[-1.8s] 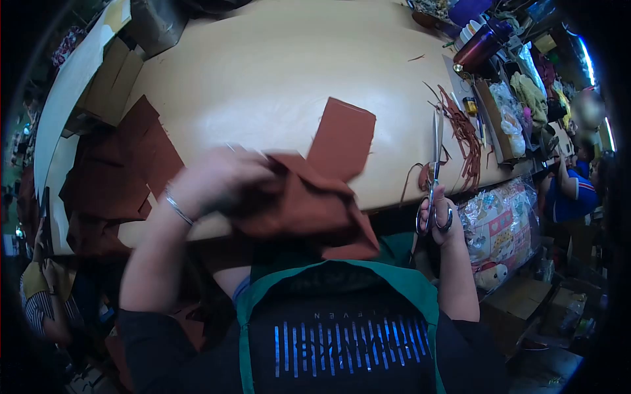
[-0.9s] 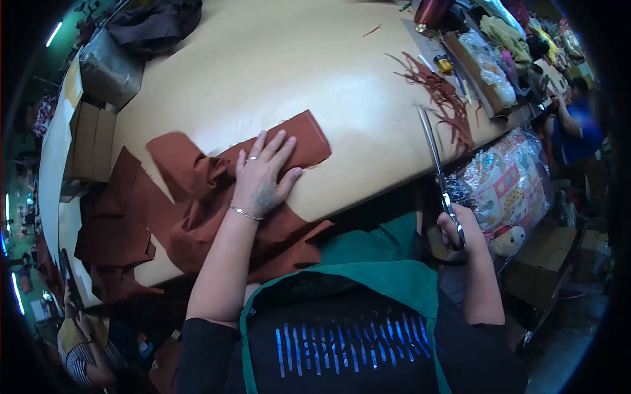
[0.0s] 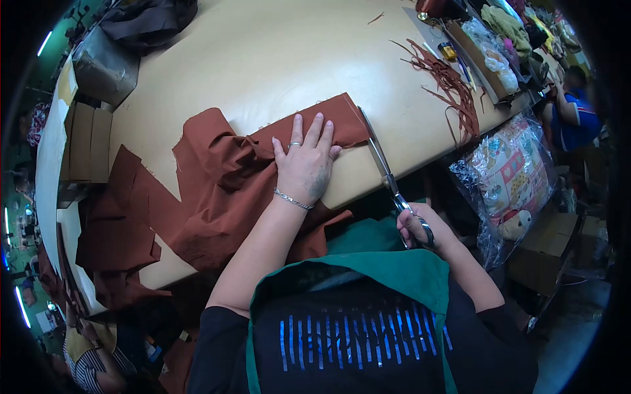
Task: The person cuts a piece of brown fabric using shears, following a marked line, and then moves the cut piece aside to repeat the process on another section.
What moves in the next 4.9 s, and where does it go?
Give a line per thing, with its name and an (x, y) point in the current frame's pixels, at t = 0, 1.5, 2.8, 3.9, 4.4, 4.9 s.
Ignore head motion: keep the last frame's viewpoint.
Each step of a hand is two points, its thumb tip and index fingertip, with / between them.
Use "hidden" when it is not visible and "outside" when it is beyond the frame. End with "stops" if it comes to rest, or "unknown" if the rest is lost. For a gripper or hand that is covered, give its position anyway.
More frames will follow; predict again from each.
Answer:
large metal shears: (388, 179) (382, 154) (381, 158) (388, 98) (362, 77) (357, 76)
brown fabric piece: (246, 187) (250, 185) (249, 187) (128, 228) (143, 230) (143, 230)
brown fabric piece: hidden hidden hidden (175, 392) (175, 392) (188, 389)
left hand: (334, 149)/(328, 125) (335, 151)/(339, 127) (336, 151)/(339, 126) (95, 262)/(83, 250) (216, 371)/(206, 374) (209, 376)/(207, 374)
right hand: (402, 214)/(401, 227) (388, 180)/(401, 202) (380, 185)/(399, 206) (387, 135)/(414, 129) (365, 109)/(391, 103) (356, 105)/(380, 99)

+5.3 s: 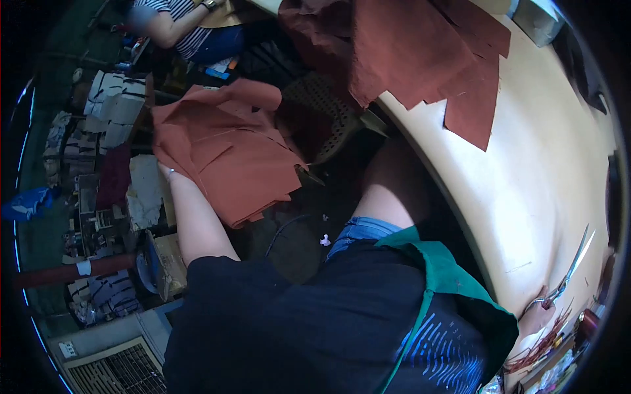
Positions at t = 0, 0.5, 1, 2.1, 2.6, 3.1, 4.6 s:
large metal shears: (564, 283) (563, 282) (574, 218) hidden (590, 303) (577, 291) (573, 280)
brown fabric piece: (212, 123) (407, 61) (528, 192) (565, 272) (532, 241) (554, 230) (552, 236)
brown fabric piece: (182, 143) (347, 116) (435, 130) (421, 36) (210, 152) (211, 157) (235, 158)
left hand: (160, 132)/(163, 124) (344, 52)/(357, 41) (557, 177)/(554, 182) outside (151, 143)/(148, 147) (140, 154)/(140, 160) (104, 148)/(103, 137)
right hand: (547, 286)/(546, 302) (545, 290)/(545, 303) (545, 228)/(545, 225) (585, 274)/(584, 279) (581, 281)/(581, 285) (567, 289)/(568, 290) (554, 288)/(559, 285)

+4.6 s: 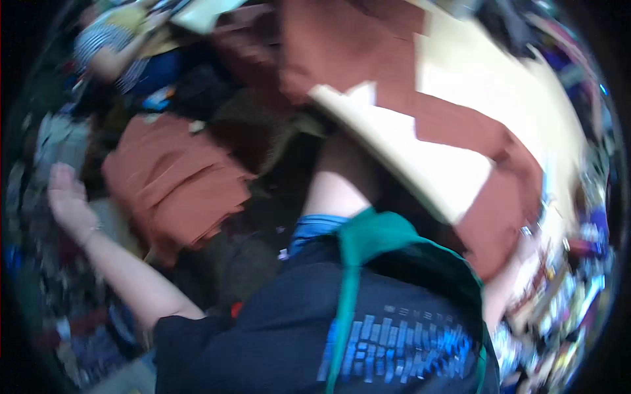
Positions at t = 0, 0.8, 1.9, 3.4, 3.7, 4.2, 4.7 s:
large metal shears: (542, 212) (557, 247) (541, 178) (558, 234) (538, 248) (540, 255) (542, 254)
brown fabric piece: (508, 182) (530, 230) (546, 171) (555, 158) (541, 116) (582, 199) (525, 152)
left hand: (61, 175)/(60, 165) (509, 204)/(508, 172) (466, 190)/(481, 185) (528, 184)/(539, 173) (537, 143)/(535, 116) (551, 206)/(566, 207) (489, 104)/(485, 81)
right hand: (525, 225)/(530, 221) (543, 250)/(541, 258) (535, 199)/(538, 204) (542, 238)/(543, 248) (525, 261)/(536, 268) (526, 263)/(537, 272) (529, 264)/(536, 273)

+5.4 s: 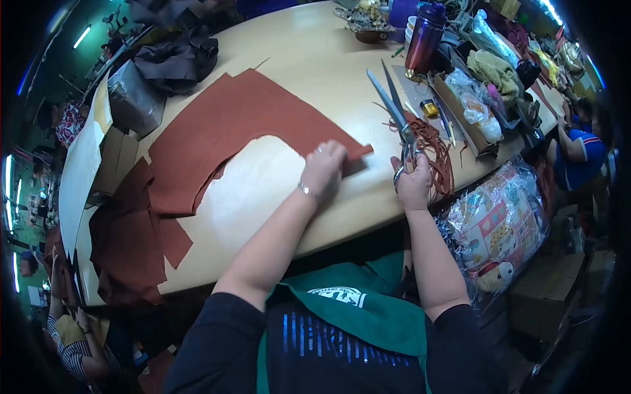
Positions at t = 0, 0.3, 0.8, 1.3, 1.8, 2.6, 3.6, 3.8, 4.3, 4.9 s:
large metal shears: (405, 133) (431, 165) (410, 260) (408, 251) (399, 265) (374, 240) (373, 239) (373, 237) (374, 234) (372, 219)
brown fabric piece: (242, 116) (269, 127) (274, 133) (265, 138) (251, 143) hidden hidden hidden (239, 149) hidden
left hand: (334, 165)/(340, 158) (349, 268)/(364, 232) (352, 229)/(361, 190) (375, 163)/(370, 138) (362, 186)/(360, 158) unknown
right hand: (393, 157)/(406, 158) (419, 188)/(416, 195) (416, 291)/(413, 294) (406, 279)/(404, 287) (390, 298)/(396, 306) (369, 266)/(370, 282) (372, 249)/(373, 271) (370, 252)/(376, 273) (364, 257)/(375, 277) (360, 239)/(375, 264)

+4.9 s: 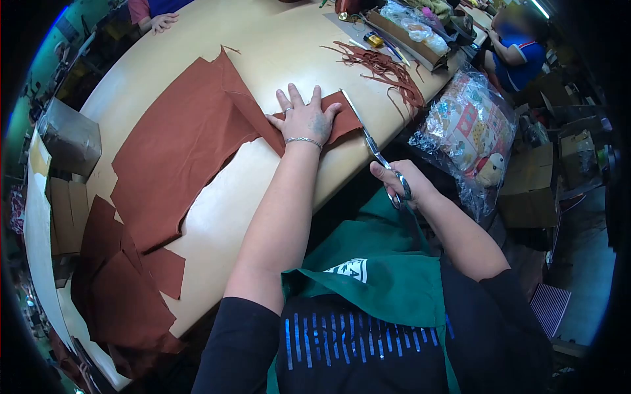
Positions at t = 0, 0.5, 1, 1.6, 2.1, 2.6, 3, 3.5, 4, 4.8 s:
large metal shears: (371, 143) (368, 134) (401, 148) (404, 164) (412, 179) (406, 174) (406, 176) (400, 163) (397, 165) (390, 161)
brown fabric piece: hidden hidden (227, 116) (234, 90) (257, 94) (270, 102) (271, 105) (268, 110) (265, 113) (260, 117)
right hand: (370, 165)/(391, 189) (370, 152)/(386, 177) (397, 170)/(403, 187) (413, 200)/(418, 201) (435, 207)/(435, 212) (425, 195)/(426, 206) (423, 202)/(427, 210) (425, 188)/(422, 201) (419, 194)/(421, 205) (409, 185)/(408, 200)

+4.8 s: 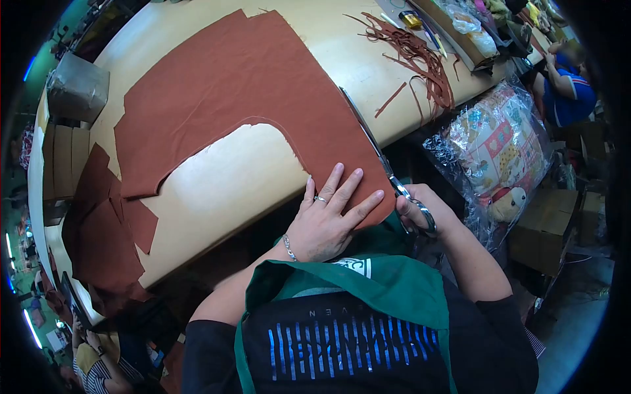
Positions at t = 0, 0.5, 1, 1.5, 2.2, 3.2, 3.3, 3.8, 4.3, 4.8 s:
large metal shears: (386, 165) (385, 170) (377, 160) (371, 154) (365, 150) (403, 121) (418, 133) (425, 147) (406, 161) (406, 156)
brown fabric piece: (242, 87) (240, 89) (235, 93) (235, 95) (230, 98) (201, 127) (224, 109) (215, 117) (231, 131) (229, 100)
left hand: (352, 226)/(379, 195) (346, 230)/(378, 201) (343, 239)/(376, 212) (345, 248)/(376, 222) (341, 254)/(371, 229) (240, 102)/(195, 102) (266, 85)/(222, 73) (213, 177)/(217, 123) (297, 106)/(262, 78) (278, 131)/(272, 87)
right hand: (397, 203)/(398, 215) (390, 206)/(396, 222) (382, 190)/(391, 207) (376, 179)/(387, 203) (366, 166)/(378, 196) (395, 166)/(402, 174) (408, 176)/(414, 181) (418, 193)/(422, 194) (400, 207)/(410, 209) (404, 204)/(411, 207)

